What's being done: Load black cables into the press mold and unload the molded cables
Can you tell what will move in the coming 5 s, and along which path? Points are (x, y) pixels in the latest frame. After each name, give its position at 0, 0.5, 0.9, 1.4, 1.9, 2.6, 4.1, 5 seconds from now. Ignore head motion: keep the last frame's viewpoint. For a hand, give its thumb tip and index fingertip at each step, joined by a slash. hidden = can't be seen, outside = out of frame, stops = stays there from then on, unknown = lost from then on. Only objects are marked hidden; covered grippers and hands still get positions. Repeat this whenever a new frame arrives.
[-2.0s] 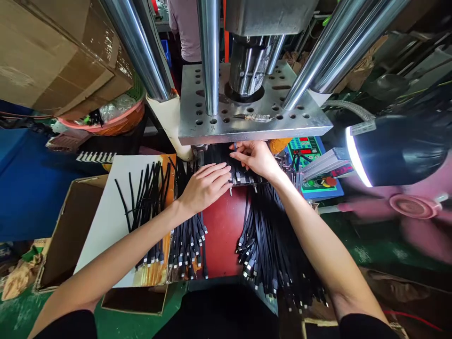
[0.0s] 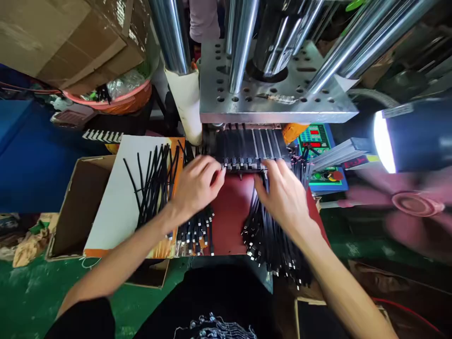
pair of flat black cables: hidden hidden (234, 229) (242, 236) (242, 237) (263, 165) (258, 149) (255, 144)
left hand: (226, 169)/(223, 168) (207, 204)/(200, 212) (246, 243)/(239, 259) (240, 281)/(230, 290) (256, 233)/(258, 240) (250, 137)/(247, 146) (258, 128)/(254, 130) (239, 235)/(236, 242)
right hand: (255, 172)/(256, 165) (266, 217)/(270, 227) (236, 263)/(245, 275) (241, 240)/(245, 261) (248, 244)/(238, 245) (269, 188)/(285, 202) (268, 120)/(256, 116) (257, 238)/(267, 244)

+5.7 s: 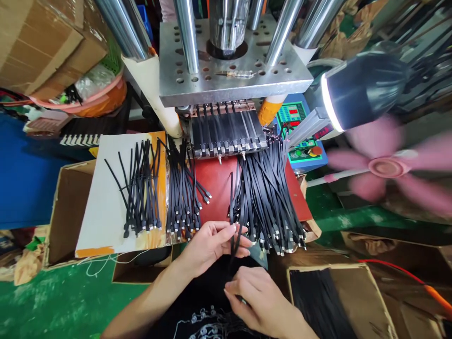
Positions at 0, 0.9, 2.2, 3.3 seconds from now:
pair of flat black cables: (234, 245) (240, 230) (254, 135) (253, 129)
left hand: (240, 229)/(246, 236) (233, 250)/(236, 249) (240, 117)/(239, 124) (257, 159)/(256, 140)
right hand: (229, 292)/(227, 300) (232, 229)/(235, 247) (263, 133)/(271, 146) (246, 116)/(248, 118)

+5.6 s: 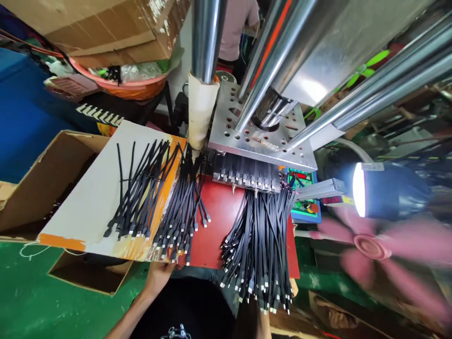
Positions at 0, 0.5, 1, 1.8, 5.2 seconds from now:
left hand: (179, 253)/(177, 265) (185, 265)/(183, 274) (191, 258)/(192, 260) (190, 257)/(191, 257) (194, 254)/(191, 254)

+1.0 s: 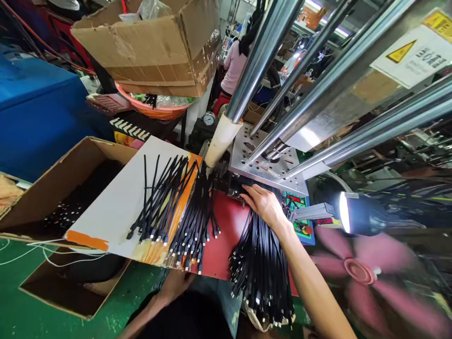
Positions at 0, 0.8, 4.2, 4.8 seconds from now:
right hand: (240, 194)/(239, 187) (243, 193)/(242, 190) (213, 249)/(210, 251) (214, 247)/(210, 247)

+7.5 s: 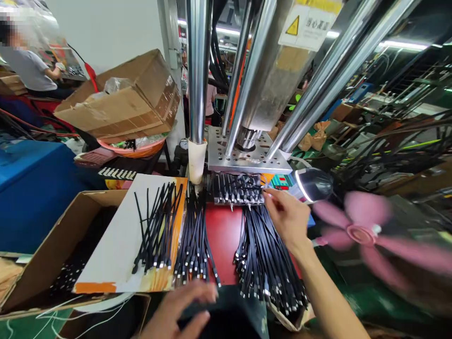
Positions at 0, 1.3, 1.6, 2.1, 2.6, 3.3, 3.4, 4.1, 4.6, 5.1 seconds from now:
bunch of molded black cables: (240, 186) (252, 309) (182, 238) (204, 232) stops
pair of flat black cables: hidden hidden hidden hidden (222, 292) (245, 276) (248, 271) (232, 251) (225, 232) (218, 186)
right hand: (261, 194)/(257, 194) (274, 314)/(244, 286) (169, 235)/(168, 240) (218, 275)/(218, 277) (229, 313)/(232, 333) (243, 324)/(234, 323) (245, 274)/(236, 288) (226, 264)/(223, 275) (215, 264)/(227, 280) (220, 181)/(228, 190)

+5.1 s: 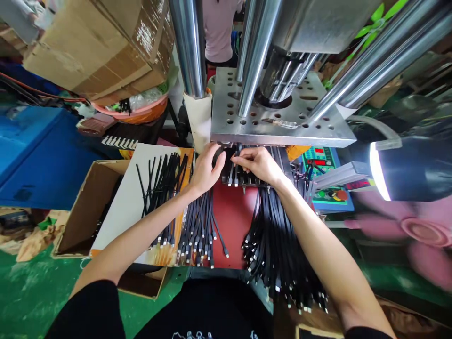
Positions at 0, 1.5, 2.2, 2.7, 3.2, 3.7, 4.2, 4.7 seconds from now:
pair of flat black cables: (226, 162) (228, 159) (236, 162) (236, 162) (236, 162) (236, 162) hidden hidden
pair of flat black cables: hidden hidden (223, 252) (244, 274) (243, 256) (242, 249) (249, 171) (249, 162)
left hand: (224, 155)/(229, 148) (231, 156)/(234, 147) (235, 276)/(239, 288) (250, 301)/(252, 331) (252, 255)/(255, 250) (263, 243)/(259, 250) (239, 149)/(239, 151) (242, 185)/(249, 176)
right hand: (229, 156)/(240, 166) (241, 168)/(236, 162) (243, 284)/(235, 289) outside (234, 270)/(226, 281) (236, 245)/(238, 261) (252, 176)/(263, 189) (245, 150)/(249, 155)

